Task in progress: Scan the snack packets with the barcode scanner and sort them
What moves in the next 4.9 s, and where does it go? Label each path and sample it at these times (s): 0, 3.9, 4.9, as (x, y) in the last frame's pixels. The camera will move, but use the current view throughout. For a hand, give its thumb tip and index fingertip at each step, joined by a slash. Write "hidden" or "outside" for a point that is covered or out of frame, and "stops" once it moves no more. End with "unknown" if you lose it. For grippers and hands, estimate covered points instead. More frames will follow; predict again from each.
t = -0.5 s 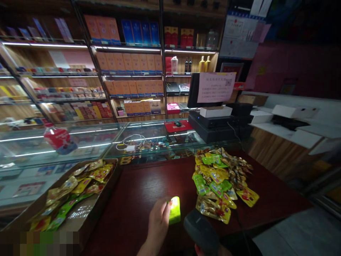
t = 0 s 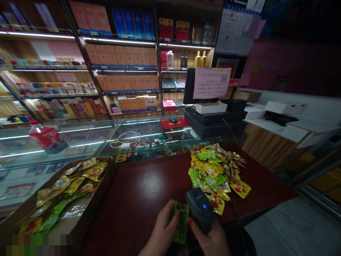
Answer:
dark handheld barcode scanner: (200, 208) hidden (180, 202)
green snack packet: (181, 223) (157, 205) (164, 233)
left hand: (180, 211)/(181, 211) (153, 194)/(155, 190) (165, 219)/(169, 222)

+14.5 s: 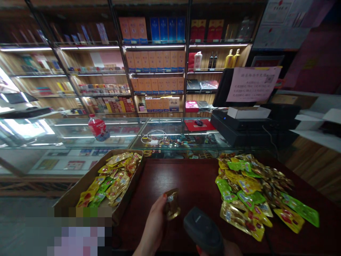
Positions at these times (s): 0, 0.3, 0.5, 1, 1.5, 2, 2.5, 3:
dark handheld barcode scanner: hidden (193, 219) (189, 219) (190, 218) (188, 220) (193, 221) (195, 229) (197, 251)
gold foil snack packet: (172, 204) (174, 205) (175, 205) (176, 205) (175, 206) (174, 205) (173, 210) (170, 224)
left hand: (168, 194)/(174, 190) (172, 197)/(177, 192) (172, 197)/(177, 194) (173, 200)/(178, 195) (174, 200)/(179, 195) (173, 199)/(178, 194) (172, 203)/(178, 197) (178, 228)/(172, 204)

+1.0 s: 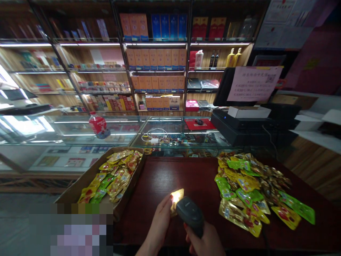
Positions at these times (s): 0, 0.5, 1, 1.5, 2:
dark handheld barcode scanner: (190, 215) (188, 216) (192, 217) (195, 224) (196, 245)
gold foil snack packet: (176, 201) (175, 202) (174, 202) (173, 206) (170, 220)
left hand: (174, 196)/(177, 192) (174, 197)/(179, 192) (174, 196)/(178, 191) (173, 200)/(178, 194) (177, 223)/(172, 201)
right hand: (185, 223)/(188, 238) (184, 226)/(187, 240) (186, 228)/(188, 240) (187, 235)/(189, 249) outside/(190, 250)

